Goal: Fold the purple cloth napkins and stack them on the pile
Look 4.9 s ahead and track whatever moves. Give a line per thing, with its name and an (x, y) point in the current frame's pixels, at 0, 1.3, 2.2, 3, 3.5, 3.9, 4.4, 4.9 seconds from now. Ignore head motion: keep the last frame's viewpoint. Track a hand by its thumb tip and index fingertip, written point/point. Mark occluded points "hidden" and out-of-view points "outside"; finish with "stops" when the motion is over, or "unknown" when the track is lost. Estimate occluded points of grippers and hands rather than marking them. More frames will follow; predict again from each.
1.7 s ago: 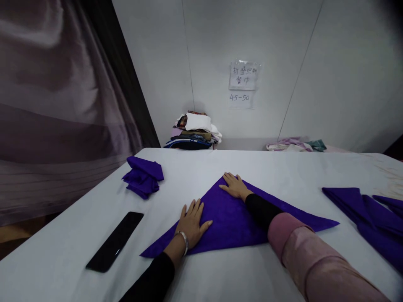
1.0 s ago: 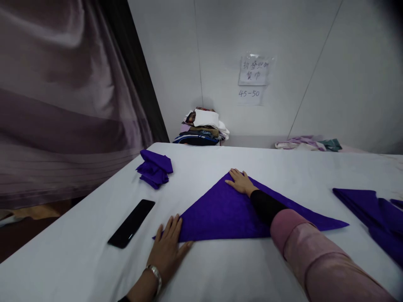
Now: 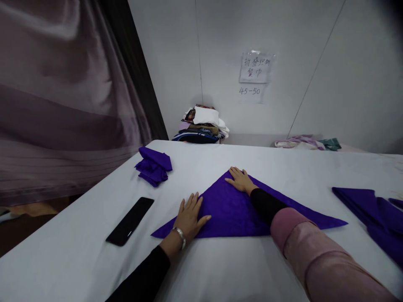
left hand: (210, 216)/(202, 198) (212, 217)/(206, 200) (210, 215)/(204, 197) (212, 215)/(205, 198) (224, 218)/(214, 198) (249, 236)/(236, 209) (200, 235)/(190, 213) (180, 227)/(171, 211)
right hand: (226, 178)/(228, 170) (208, 193)/(210, 179) (239, 231)/(240, 205) (307, 214)/(311, 200) (249, 237)/(245, 213) stops

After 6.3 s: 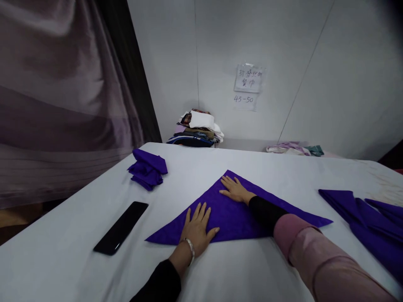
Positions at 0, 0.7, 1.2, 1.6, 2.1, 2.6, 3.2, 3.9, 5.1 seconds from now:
right hand: (220, 192)/(220, 180) (224, 180)/(227, 172) (248, 198)/(247, 185) (258, 206)/(259, 191) (263, 229)/(262, 208) (306, 217)/(309, 204) (256, 229)/(252, 210) (214, 240)/(211, 214) (208, 242)/(208, 217)

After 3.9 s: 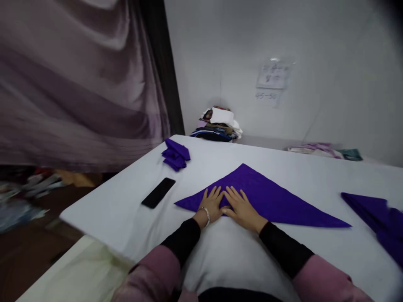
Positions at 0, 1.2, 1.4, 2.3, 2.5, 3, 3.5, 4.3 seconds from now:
left hand: (228, 207)/(225, 192) (216, 197)/(213, 185) (217, 202)/(212, 189) (219, 201)/(214, 188) (220, 201)/(215, 188) (219, 201)/(215, 188) (219, 201)/(214, 188) (215, 198)/(215, 189)
right hand: (224, 212)/(223, 194) (219, 214)/(221, 197) (219, 213)/(220, 196) (221, 203)/(221, 191) (225, 188)/(227, 177) (239, 165)/(242, 161) (261, 185)/(262, 177) (321, 218)/(326, 209)

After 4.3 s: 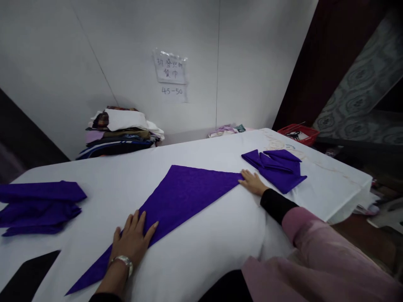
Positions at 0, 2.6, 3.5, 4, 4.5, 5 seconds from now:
small folded purple napkin: (282, 180) (284, 180) (263, 184) (262, 185) (262, 186) (260, 189)
right hand: (239, 181)/(240, 173) (289, 180)/(293, 182) (284, 187)/(272, 178) (277, 190)/(268, 186) (280, 194)/(270, 188) (277, 204)/(266, 196)

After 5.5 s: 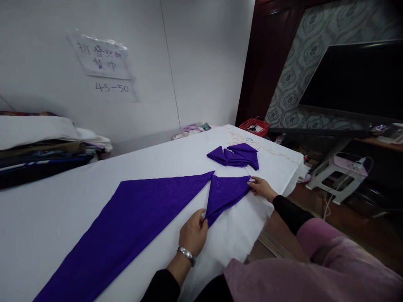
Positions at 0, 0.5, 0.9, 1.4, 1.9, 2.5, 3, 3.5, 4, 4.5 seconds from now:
small folded purple napkin: (224, 192) (224, 192) (224, 192) (214, 199) (204, 202) (206, 202) (207, 204) (214, 199) (240, 172) (241, 174)
left hand: (204, 221)/(206, 211) (209, 222)/(211, 212) (213, 226)/(215, 216) (188, 229)/(192, 224) (191, 219)/(191, 211) (197, 231)/(199, 218) (188, 218)/(193, 220) (195, 203)/(198, 208) (199, 210)/(201, 212) (199, 211)/(201, 212)
right hand: (247, 183)/(247, 178) (245, 175)/(242, 168) (245, 178)/(244, 174) (240, 184)/(238, 184) (203, 210)/(190, 206) (207, 220)/(191, 202) (225, 211)/(211, 196) (218, 191)/(214, 189) (241, 170)/(241, 168) (243, 172)/(242, 169)

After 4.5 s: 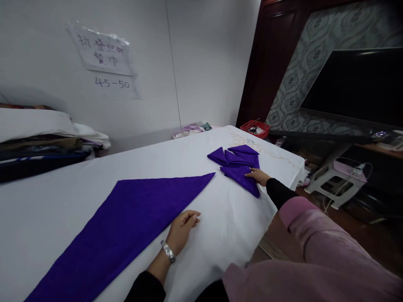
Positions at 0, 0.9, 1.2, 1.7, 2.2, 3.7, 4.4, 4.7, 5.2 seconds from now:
small folded purple napkin: (241, 177) (162, 224) (134, 230) (132, 245) (129, 253) (146, 246) (136, 257) (134, 256) (138, 254)
left hand: (198, 215)/(200, 216) (151, 217)/(154, 209) (124, 231)/(129, 217) (127, 282)/(142, 267) (141, 278)/(129, 245) (115, 288)/(125, 261) (123, 295)/(129, 285) (137, 276)/(138, 273) (136, 266)/(137, 277)
right hand: (243, 175)/(243, 171) (169, 227)/(171, 204) (165, 223)/(161, 209) (169, 222)/(166, 214) (157, 261)/(154, 246) (176, 235)/(170, 234) (147, 260)/(141, 262) (147, 254)/(145, 254) (148, 256)/(146, 257)

